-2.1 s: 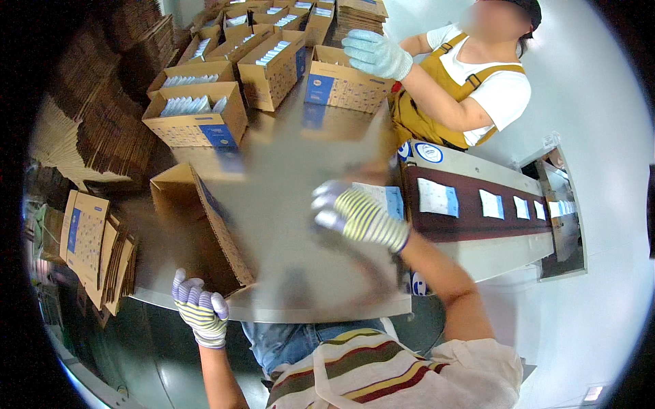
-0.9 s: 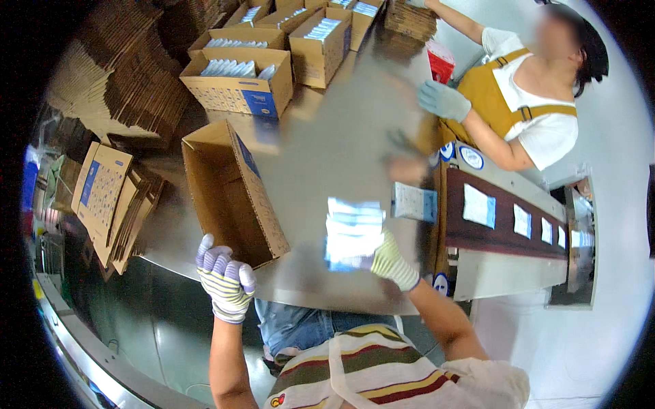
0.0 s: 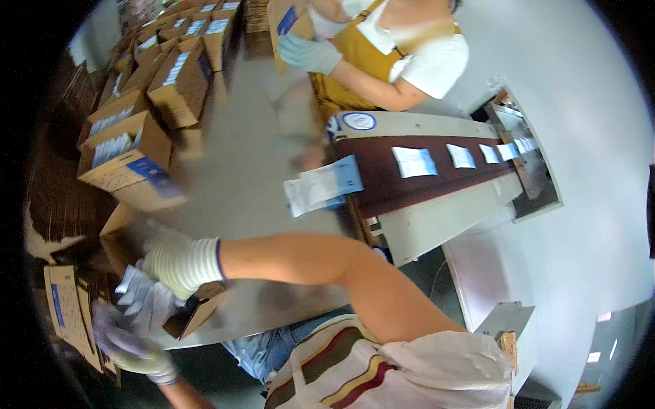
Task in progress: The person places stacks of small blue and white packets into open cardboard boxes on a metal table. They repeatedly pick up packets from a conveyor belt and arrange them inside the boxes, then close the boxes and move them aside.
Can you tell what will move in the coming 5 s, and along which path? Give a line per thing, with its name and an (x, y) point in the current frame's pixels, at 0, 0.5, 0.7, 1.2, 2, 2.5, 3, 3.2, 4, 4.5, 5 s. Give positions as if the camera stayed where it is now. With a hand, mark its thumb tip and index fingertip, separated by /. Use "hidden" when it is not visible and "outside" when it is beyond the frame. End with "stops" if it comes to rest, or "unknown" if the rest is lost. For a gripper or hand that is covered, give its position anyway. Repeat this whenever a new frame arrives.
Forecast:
brown cardboard box with blue label: (148, 261) (148, 270) (158, 267) (167, 265) (150, 270) (164, 309) (164, 309) (176, 281) (191, 293) (189, 294) (204, 300)
stack of blue and white packets: (148, 299) hidden hidden hidden hidden hidden (198, 305) (186, 329) (213, 335) (217, 339) (233, 327)
stack of blue and white packets: (312, 194) (312, 194) (312, 194) (312, 194) (278, 261) (135, 238) (153, 268) (167, 284) (194, 314) (198, 316) (215, 301)
stack of blue and white packets: hidden hidden hidden hidden (308, 193) (308, 193) (308, 193) (308, 193) (308, 193) (296, 219) (135, 243)
left hand: (115, 317)/(101, 298) (153, 272)/(149, 266) (159, 280)/(155, 275) (193, 301)/(184, 293) (195, 298)/(188, 290) (204, 284)/(199, 277) (138, 220)/(138, 215) (163, 233)/(161, 230) (186, 280)/(191, 271) (193, 279)/(195, 271) (205, 271)/(200, 268)
right hand: (178, 293)/(161, 273) (190, 345)/(153, 302) (168, 328)/(145, 307) (265, 196)/(262, 170) (280, 265)/(268, 245) (146, 272)/(135, 216) (177, 284)/(166, 244) (189, 292)/(169, 234) (350, 152)/(342, 142) (310, 225)/(309, 196) (165, 255)/(147, 213)

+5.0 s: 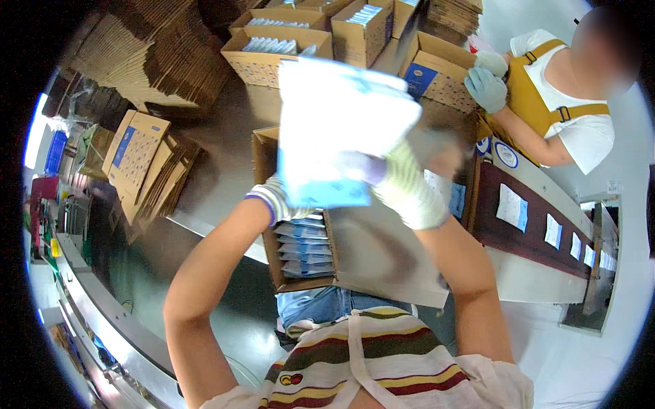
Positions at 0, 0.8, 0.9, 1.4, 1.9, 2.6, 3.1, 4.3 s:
brown cardboard box with blue label: (297, 225) (295, 218) (298, 216) (292, 216) (246, 112) (247, 76) stops
brown cardboard box with blue label: (133, 151) (133, 151) (133, 151) (133, 151) (133, 151) (134, 156) (117, 218) (281, 175)
stack of blue and white packets: (306, 264) (299, 280) (305, 278) (294, 254) hidden hidden hidden hidden
stack of blue and white packets: (338, 131) (277, 178) (287, 181) (285, 197) hidden hidden hidden hidden
left hand: (312, 201)/(307, 195) (317, 223)/(321, 211) (318, 232)/(316, 225) (324, 304)/(311, 276) (177, 170)/(167, 141) (180, 160)/(169, 126) (115, 270)/(95, 255) (211, 181)/(195, 150)
right hand: (338, 163)/(321, 115) (300, 209)/(289, 140) (313, 198)/(304, 157) (286, 188)/(294, 166) (262, 109)/(261, 104) (246, 175)/(230, 155) (298, 144)/(307, 103) (313, 139)/(323, 132)

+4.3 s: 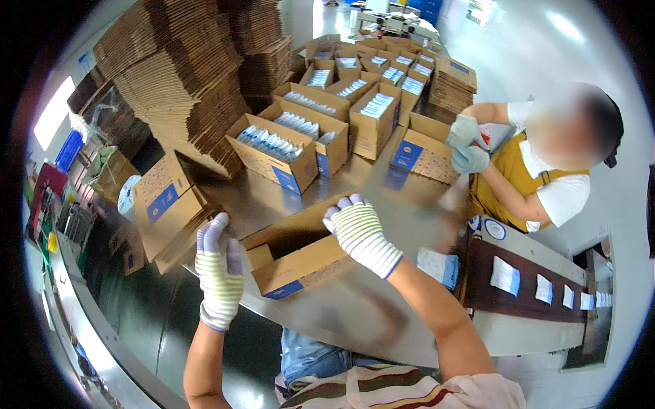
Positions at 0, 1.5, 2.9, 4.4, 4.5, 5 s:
brown cardboard box with blue label: (302, 251) (313, 263) (299, 238) stops
left hand: (242, 247)/(230, 218) (260, 324)/(270, 305) (313, 299)/(304, 271) (314, 296)/(304, 271) (315, 296)/(305, 271) (316, 297)/(304, 278)
right hand: (328, 221)/(336, 216) (301, 315)/(308, 289) (300, 233)/(293, 224) stops

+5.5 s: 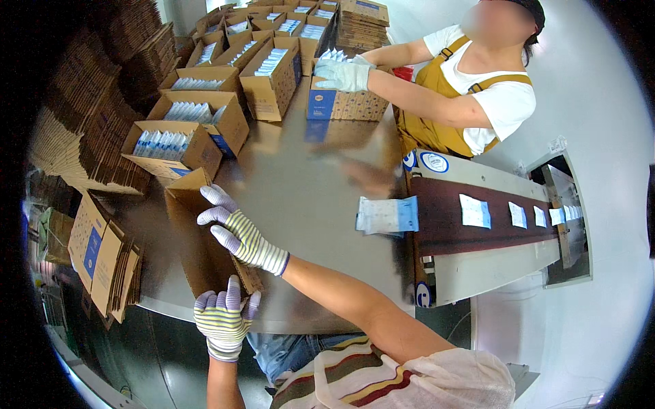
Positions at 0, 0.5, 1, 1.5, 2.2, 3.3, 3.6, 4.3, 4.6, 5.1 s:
brown cardboard box with blue label: (209, 237) (209, 236) (213, 236) (214, 233) (204, 235) (193, 218) (202, 251) (200, 233) (210, 240) (213, 237)
stack of blue and white packets: (381, 217) (381, 217) (381, 217) (381, 217) (335, 272) (189, 267) (203, 284) (225, 289) (229, 299) hidden
left hand: (254, 293)/(233, 278) (254, 294)/(231, 273) (254, 294)/(230, 266) (255, 293)/(234, 268) (260, 294)/(239, 271) (255, 300)/(243, 285) (195, 235)/(194, 222) (237, 271)/(234, 266) (232, 276)/(223, 271) (236, 270)/(226, 267)
right hand: (212, 231)/(203, 223) (212, 232)/(204, 225) (287, 232)/(284, 213) (452, 203)/(447, 192) (351, 273)/(349, 248) (212, 262)/(209, 242) (244, 277)/(222, 239) (246, 299)/(226, 266) (335, 236)/(332, 210) (391, 216)/(384, 197)

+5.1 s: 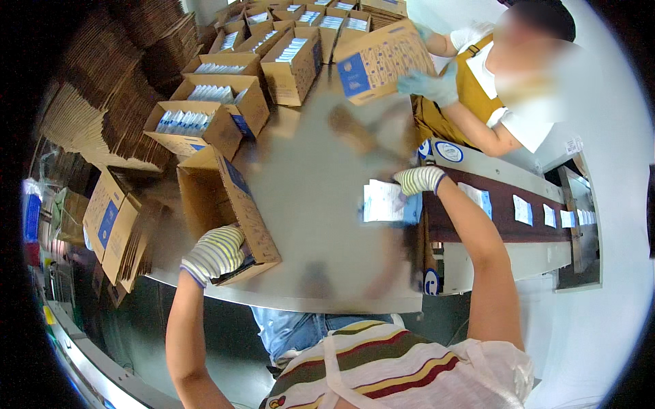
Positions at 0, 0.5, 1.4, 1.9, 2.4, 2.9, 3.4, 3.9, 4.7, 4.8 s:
brown cardboard box with blue label: (227, 213) (221, 213) (233, 230) (226, 230) (234, 228) (233, 229) (233, 228) (232, 227) (251, 233) (251, 233)
stack of blue and white packets: hidden hidden (248, 257) (239, 277) (255, 274) (255, 274) (259, 275) (262, 272) (276, 273) (276, 273)
stack of blue and white packets: (389, 203) (314, 216) (217, 217) (230, 248) (247, 257) (248, 257) (254, 258) (261, 252) hidden hidden
stack of blue and white packets: hidden (388, 204) (388, 204) (388, 204) (388, 204) (388, 204) (344, 253) (326, 245) (190, 194) (184, 197)
left hand: (247, 245)/(237, 243) (257, 249)/(246, 248) (217, 169)/(218, 165) (237, 222)/(233, 222) (249, 239)/(239, 224) (248, 240)/(237, 223) (246, 240)/(240, 226) (257, 237)/(242, 220) (276, 241)/(260, 235) (276, 240)/(260, 234)
right hand: (402, 203)/(396, 185) (317, 238)/(305, 198) (242, 235)/(224, 185) (253, 303)/(233, 298) (393, 185)/(396, 173) (408, 182)/(399, 168) (356, 259)/(356, 232) (346, 236)/(330, 227) (228, 209)/(210, 169) (216, 203)/(203, 159)

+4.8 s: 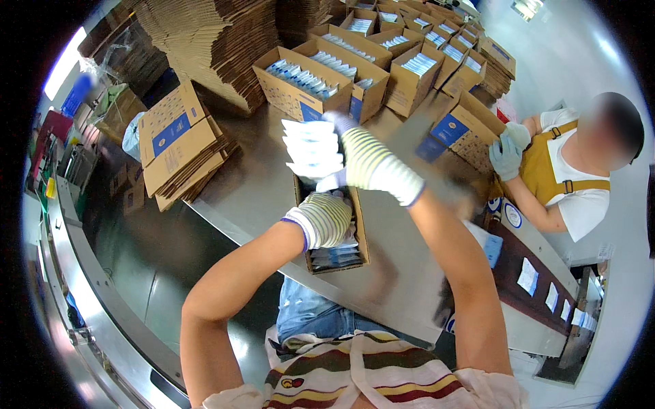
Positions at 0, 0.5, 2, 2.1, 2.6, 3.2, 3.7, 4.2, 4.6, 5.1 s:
brown cardboard box with blue label: (329, 212) (294, 190) (271, 114) stops
brown cardboard box with blue label: (175, 136) (175, 136) (309, 214) (314, 211) (306, 190) (312, 216) (323, 225) (343, 203) (342, 231) (336, 194)
stack of blue and white packets: (312, 150) (283, 167) hidden hidden hidden hidden hidden hidden hidden hidden
left hand: (352, 229)/(335, 216) (315, 218)/(303, 204) (212, 181)/(195, 169) (230, 182)/(211, 167) (261, 190)/(245, 157) (288, 223)/(270, 227) (330, 254)/(333, 215) (337, 265)/(331, 234) (292, 280)/(293, 272) (311, 270)/(320, 258)
right hand: (319, 170)/(319, 121) (307, 271)/(287, 260) (412, 232)/(377, 205) (410, 209)/(385, 195) (367, 195)/(368, 176) (329, 205)/(311, 185) (342, 221)/(335, 174) (359, 243)/(382, 197) (315, 267)/(320, 252) (329, 235)/(339, 221)

